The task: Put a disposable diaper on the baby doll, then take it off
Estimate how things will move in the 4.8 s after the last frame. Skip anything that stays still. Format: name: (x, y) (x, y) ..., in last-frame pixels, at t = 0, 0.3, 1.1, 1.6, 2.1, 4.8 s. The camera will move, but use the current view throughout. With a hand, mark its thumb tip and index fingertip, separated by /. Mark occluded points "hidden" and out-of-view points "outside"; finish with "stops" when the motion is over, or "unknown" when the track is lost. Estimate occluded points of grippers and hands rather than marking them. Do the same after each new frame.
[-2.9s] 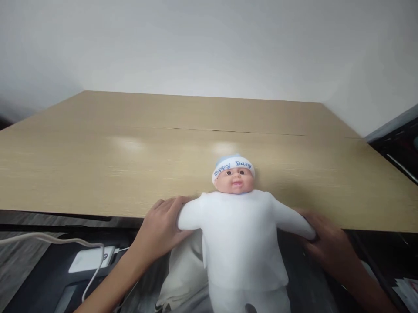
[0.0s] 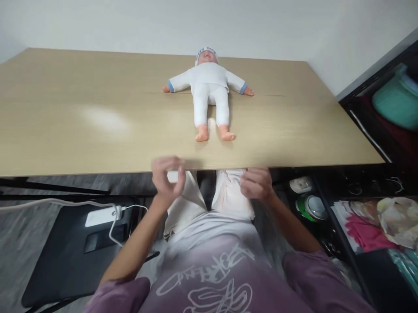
baby doll in white outfit: (210, 85) (210, 85) (210, 85) (210, 85) (210, 85) (205, 75)
white disposable diaper: (232, 193) (231, 192) (236, 208) (216, 183) (214, 180) (205, 114)
left hand: (184, 168)/(181, 161) (214, 194)/(211, 190) (228, 243)/(217, 226) (207, 186)/(204, 181) (210, 193)/(206, 183) (213, 76)/(216, 63)

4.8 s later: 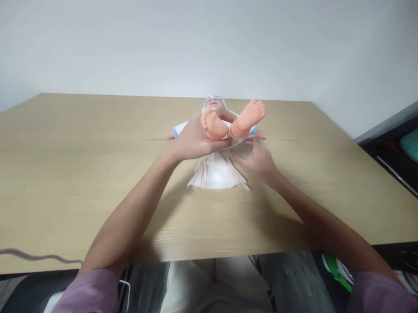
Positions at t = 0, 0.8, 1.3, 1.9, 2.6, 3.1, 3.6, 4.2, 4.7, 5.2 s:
baby doll in white outfit: (219, 129) (217, 133) (218, 134) (217, 132) (217, 132) (217, 139) stops
white disposable diaper: (217, 170) (219, 171) (219, 171) (217, 170) (220, 136) (218, 157) (219, 159) (224, 165) (222, 166) (222, 162)
left hand: (234, 143)/(238, 128) (192, 185)/(208, 176) (188, 184)/(208, 177) (214, 193)/(209, 171) (209, 116)/(206, 123) (207, 135)/(206, 141) (204, 124)/(203, 123) (243, 158)/(238, 145) (240, 159)/(237, 141) (236, 163)/(233, 135)
right hand: (231, 154)/(242, 137) (247, 171)/(237, 173) (250, 171)/(236, 174) (235, 181)/(226, 172) (233, 110)/(231, 123) (231, 134)/(233, 140) (248, 149)/(249, 149) (247, 155)/(254, 159) (232, 140)/(238, 149) (236, 164)/(229, 145)

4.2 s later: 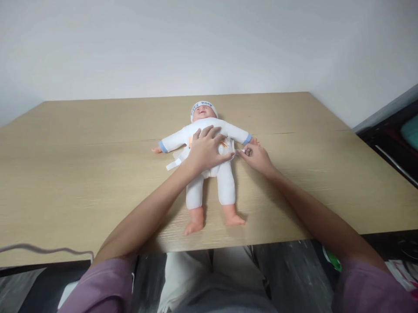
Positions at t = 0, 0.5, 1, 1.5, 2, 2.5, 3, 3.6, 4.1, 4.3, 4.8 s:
white disposable diaper: (216, 162) (212, 163) (210, 159) (207, 158) (207, 161) (208, 160) (206, 158) (206, 158) (210, 157) (209, 155) (208, 152)
left hand: (232, 154)/(227, 142) (230, 155)/(226, 137) (224, 159)/(221, 132) (178, 158)/(173, 155) (173, 152)/(168, 162) (198, 131)/(199, 143) (190, 138)/(189, 139) (180, 140)/(179, 139) (206, 175)/(202, 177) (208, 173)/(201, 172) (203, 169)/(200, 172)
right hand: (239, 151)/(246, 155) (220, 137)/(227, 146) (223, 161)/(216, 143) (218, 152)/(212, 140) (192, 149)/(194, 143) (195, 143)/(194, 129) (194, 135)/(187, 128) (207, 131)/(201, 123) (220, 178)/(222, 176) (217, 177)/(220, 174) (212, 176)/(213, 171)

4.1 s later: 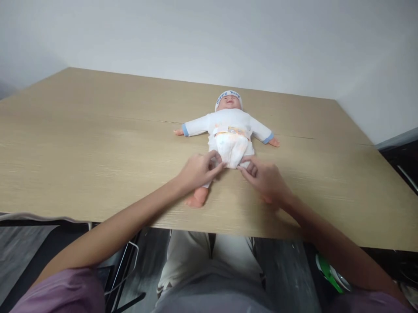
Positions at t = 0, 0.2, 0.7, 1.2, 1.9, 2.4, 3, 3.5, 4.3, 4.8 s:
baby doll in white outfit: (230, 127) (230, 127) (230, 127) (230, 127) (230, 127) (230, 127) (230, 127) (229, 125) (232, 134) outside
white disposable diaper: (231, 148) (230, 147) (229, 143) (230, 144) (229, 145) (229, 146) (229, 145) outside stops
left hand: (227, 164)/(221, 166) (229, 163)/(220, 161) (223, 159)/(219, 161) (223, 158)/(219, 159) (224, 155)/(212, 145) (225, 152)/(221, 154) (222, 151)/(217, 153) (205, 133)/(197, 118) (205, 135)/(197, 126) outside
right hand: (239, 170)/(240, 169) (235, 169)/(237, 167) (231, 167)/(232, 162) (231, 170)/(233, 162) (241, 156)/(248, 155) (238, 156)/(239, 161) (242, 157)/(240, 156) (256, 141)/(254, 130) (255, 134)/(258, 127) (272, 288)/(262, 258)

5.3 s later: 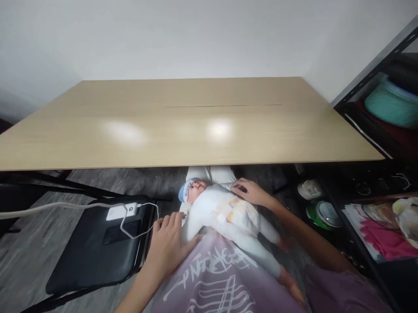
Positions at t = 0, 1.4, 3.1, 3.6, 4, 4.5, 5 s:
baby doll in white outfit: (221, 211) (223, 209) (218, 217) (216, 215) (215, 215) (217, 216) (210, 230)
white disposable diaper: (240, 215) (275, 234) hidden hidden hidden (225, 171) (225, 171)
left hand: (200, 232)/(186, 221) (255, 223)/(255, 213) (261, 241)/(255, 221) (258, 244)/(254, 223) (258, 244)/(254, 223) (260, 246)/(256, 225) (186, 247)/(176, 239)
right hand: (232, 190)/(231, 190) (255, 229)/(261, 239) unknown

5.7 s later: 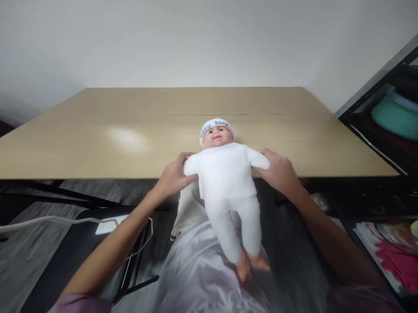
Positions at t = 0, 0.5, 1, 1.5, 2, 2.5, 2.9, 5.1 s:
baby doll in white outfit: (227, 187) (221, 179) (217, 141) (215, 119) (216, 114) stops
left hand: (198, 176)/(193, 157) (190, 162)/(182, 159) (193, 135)/(184, 133) (196, 116)/(185, 114) (190, 112)/(183, 109) (190, 115)/(184, 109) (191, 115)/(183, 108) (186, 116)/(181, 112)
right hand: (255, 165)/(254, 158) (254, 161)/(256, 158) (238, 132)/(244, 132) (234, 114)/(240, 113) (237, 111)/(240, 106) (237, 116)/(239, 106) (235, 115)/(239, 106) (240, 113)/(240, 105)

